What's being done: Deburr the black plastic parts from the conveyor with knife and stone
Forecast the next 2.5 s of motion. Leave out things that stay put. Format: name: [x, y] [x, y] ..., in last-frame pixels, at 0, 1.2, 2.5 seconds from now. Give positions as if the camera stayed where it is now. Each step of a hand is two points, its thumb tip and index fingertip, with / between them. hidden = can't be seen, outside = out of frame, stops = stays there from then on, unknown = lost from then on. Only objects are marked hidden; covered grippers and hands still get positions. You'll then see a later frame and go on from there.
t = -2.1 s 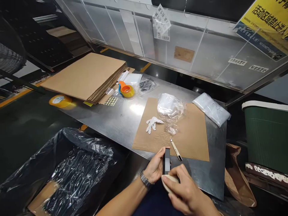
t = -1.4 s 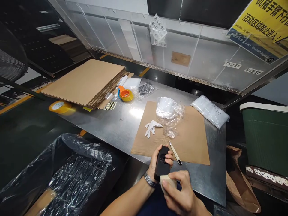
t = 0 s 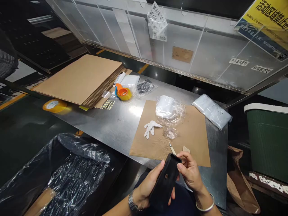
black plastic part: [165, 181] [149, 157] [145, 164]
utility knife: [173, 149] [175, 170] [165, 187]
left hand: [164, 159]/[181, 178] [142, 148]/[155, 155] [136, 156]/[153, 159]
right hand: [177, 165]/[177, 158] [177, 179]/[171, 171] [169, 194]/[167, 180]

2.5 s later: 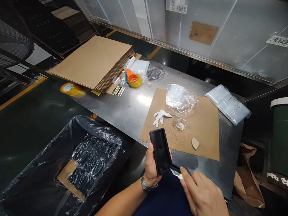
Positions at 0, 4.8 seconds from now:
black plastic part: [161, 151] [166, 155]
left hand: [151, 142]/[168, 147] [158, 143]/[173, 155]
right hand: [184, 183]/[181, 169] [177, 179]/[171, 172]

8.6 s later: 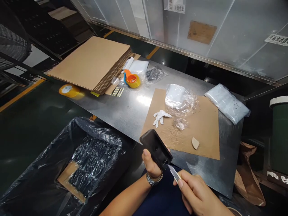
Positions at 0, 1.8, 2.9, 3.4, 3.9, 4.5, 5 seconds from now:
black plastic part: [156, 149] hidden [172, 155] [174, 161] [176, 170] stops
utility knife: [176, 175] [178, 167] [188, 147] stops
right hand: [177, 180]/[176, 191] [181, 171]/[179, 170] [169, 176]/[169, 179] [173, 178]/[174, 176] [176, 158]/[179, 154] [180, 155]/[179, 143] [182, 153]/[179, 142]

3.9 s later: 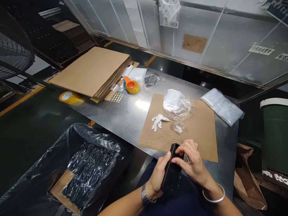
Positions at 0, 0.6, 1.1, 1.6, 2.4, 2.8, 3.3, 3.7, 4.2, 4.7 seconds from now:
black plastic part: [172, 169] [171, 169] [173, 169] [170, 161] [170, 157] [173, 147] [171, 134] [168, 136] stops
small clear plastic bag: hidden hidden hidden hidden hidden hidden [178, 107] [177, 118] [175, 129] [175, 129]
left hand: [171, 152]/[176, 163] [170, 153]/[174, 166] [169, 156]/[172, 168] [166, 148]/[172, 158] [168, 145]/[181, 150] [175, 144]/[177, 144] [169, 138]/[169, 133] [171, 123]/[172, 122] [173, 123]/[174, 126] [167, 128]/[166, 125]
right hand: [173, 158]/[176, 154] [177, 156]/[176, 144] [179, 153]/[176, 144] [174, 165]/[176, 145] [178, 157]/[180, 145] [181, 140]/[178, 142] [177, 106]/[179, 104] [182, 111]/[181, 112] [190, 124]/[180, 123] [173, 132]/[175, 136]

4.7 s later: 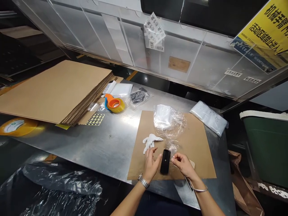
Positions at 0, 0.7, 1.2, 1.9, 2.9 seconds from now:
black plastic part: [165, 162] [165, 162] [166, 162] [163, 172] [194, 191]
small clear plastic bag: [171, 154] [162, 159] [156, 155] [156, 162] [191, 178]
left hand: [163, 155]/[161, 150] [160, 160]/[164, 157] [152, 159]/[154, 160] [155, 163]/[155, 159] [197, 189]/[195, 190]
right hand: [171, 159]/[173, 162] [162, 159]/[163, 161] [167, 169]/[168, 170] [166, 174]/[166, 176] [194, 195]/[192, 190]

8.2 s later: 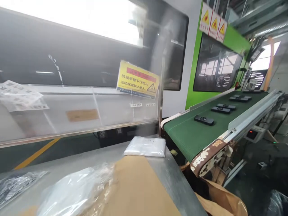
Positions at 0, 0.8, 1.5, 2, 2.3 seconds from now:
black plastic part: [205, 120] [171, 172] outside hidden hidden

